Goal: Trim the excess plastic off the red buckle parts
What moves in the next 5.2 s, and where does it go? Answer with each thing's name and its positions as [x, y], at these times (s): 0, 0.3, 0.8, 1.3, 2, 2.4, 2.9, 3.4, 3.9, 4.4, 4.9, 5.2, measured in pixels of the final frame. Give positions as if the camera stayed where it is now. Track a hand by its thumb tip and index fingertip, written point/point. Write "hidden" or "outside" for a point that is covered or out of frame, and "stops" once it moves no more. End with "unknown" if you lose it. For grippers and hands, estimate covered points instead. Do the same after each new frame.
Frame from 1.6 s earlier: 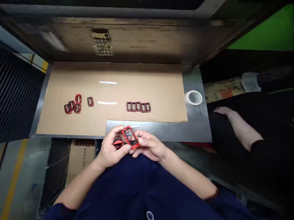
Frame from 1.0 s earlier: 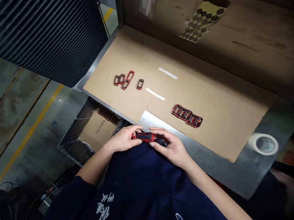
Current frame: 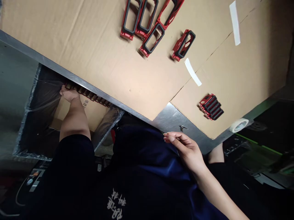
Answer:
red and black buckle part: hidden hidden [124, 135] [214, 163] outside outside outside outside outside outside outside outside
red and black buckle part: [218, 114] [218, 114] [218, 114] [221, 138] [285, 206] [290, 205] [293, 211] outside outside outside [291, 210] [293, 210]
right hand: [169, 137]/[167, 135] [171, 138]/[168, 136] [213, 125]/[213, 119] [222, 142]/[214, 141] outside outside outside outside outside outside outside outside

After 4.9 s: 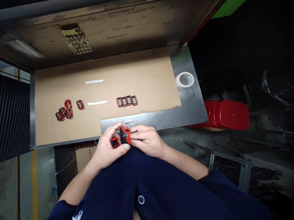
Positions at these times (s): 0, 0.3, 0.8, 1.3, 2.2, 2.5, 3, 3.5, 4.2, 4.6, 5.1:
red and black buckle part: [115, 142] [116, 142] [116, 143] [118, 143] [119, 142] [120, 144] [123, 146] [120, 145] [119, 144] [119, 142] [108, 142]
red and black buckle part: [125, 136] [125, 135] [125, 136] [127, 138] [130, 137] [132, 138] [133, 138] [131, 137] [130, 138] [129, 137] [113, 133]
left hand: [128, 143]/[121, 124] [131, 144]/[123, 123] [127, 143]/[122, 122] [127, 144]/[124, 124] [127, 141]/[120, 124] [128, 143]/[129, 129] [131, 149]/[133, 132] [132, 148]/[129, 130] [130, 146]/[126, 122] [128, 145]/[127, 123] [118, 144]/[111, 121]
right hand: [128, 139]/[123, 140] [128, 139]/[123, 139] [130, 136]/[123, 134] [136, 133]/[130, 131] [129, 143]/[127, 137] [133, 144]/[129, 136] [136, 138]/[126, 130] [135, 134]/[125, 133] [129, 129]/[131, 134] [130, 127]/[131, 134] [131, 126]/[132, 119]

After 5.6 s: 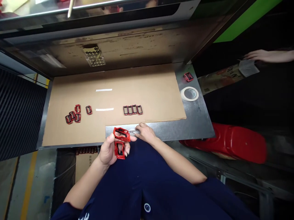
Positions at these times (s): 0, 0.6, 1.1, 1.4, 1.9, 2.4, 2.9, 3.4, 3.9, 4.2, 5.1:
red and black buckle part: [120, 150] [123, 151] [124, 148] [120, 148] [124, 149] [124, 149] [122, 148] [122, 149] [119, 149] [114, 150] [122, 152]
red and black buckle part: [122, 134] [129, 133] [134, 140] [131, 143] [137, 145] [135, 146] [134, 146] [134, 146] [127, 144] [120, 144] [131, 150]
metal nail clipper: [134, 132] [139, 148] [152, 135] [150, 135] [146, 144] [145, 147] [145, 148] [147, 150] [144, 144] [136, 133] [137, 134]
left hand: [113, 133]/[130, 138] [127, 130]/[133, 141] [136, 152]/[131, 127] [135, 154]/[129, 131] [139, 158]/[136, 132] [137, 159]/[134, 132] [137, 157]/[133, 131] [138, 160]/[133, 132] [133, 158]/[124, 130] [126, 158]/[117, 130] [133, 156]/[129, 141]
right hand: [136, 134]/[135, 130] [138, 160]/[138, 152] [154, 142]/[147, 142] [151, 146]/[150, 138] [146, 157]/[144, 156] [144, 158]/[142, 157] [143, 159]/[141, 156] [144, 159]/[142, 158] [145, 150]/[146, 149] [135, 136]/[136, 133] [134, 146]/[129, 148]

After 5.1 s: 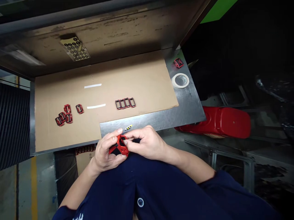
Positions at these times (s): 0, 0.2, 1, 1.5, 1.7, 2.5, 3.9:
left hand: [127, 150]/[118, 137] [127, 151]/[119, 137] [129, 152]/[120, 137] [129, 153]/[119, 137] [129, 153]/[119, 137] [128, 154]/[118, 138] [129, 157]/[116, 136]
right hand: [126, 141]/[121, 143] [128, 141]/[122, 144] [129, 144]/[123, 146] [128, 144]/[123, 146] [126, 143]/[124, 146] [128, 146]/[122, 148] [129, 143]/[124, 137]

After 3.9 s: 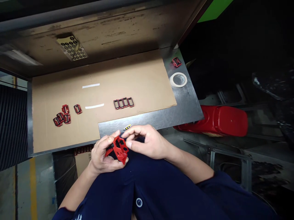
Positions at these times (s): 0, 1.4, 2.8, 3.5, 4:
red and black buckle part: [109, 152] [96, 157] [97, 139] [133, 135] [133, 134]
red and black buckle part: [120, 150] [106, 150] [91, 130] stops
left hand: [126, 157]/[113, 137] [113, 162]/[98, 139] [93, 129]/[97, 125] [128, 145]/[134, 117] [133, 145]/[133, 119]
right hand: [126, 143]/[121, 138] [116, 128]/[120, 135] [100, 149]/[101, 139] [130, 150]/[137, 145] [130, 150]/[137, 142]

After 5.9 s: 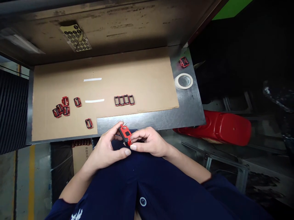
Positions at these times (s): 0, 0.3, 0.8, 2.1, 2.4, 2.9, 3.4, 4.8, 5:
red and black buckle part: [125, 136] [125, 136] [126, 138] [122, 143] [123, 144] [119, 142] [117, 135] stops
left hand: [129, 149]/[123, 122] [130, 148]/[122, 121] [126, 145]/[125, 122] [122, 142]/[111, 143] [120, 145]/[108, 148] [122, 152]/[105, 124] [122, 145]/[104, 117] [116, 144]/[115, 121] [116, 145]/[115, 122]
right hand: [131, 149]/[125, 142] [130, 152]/[123, 143] [128, 148]/[121, 142] [122, 147]/[120, 141] [124, 148]/[119, 143] [122, 139]/[118, 136] [124, 135]/[116, 132] [126, 140]/[117, 134] [125, 142]/[116, 136]

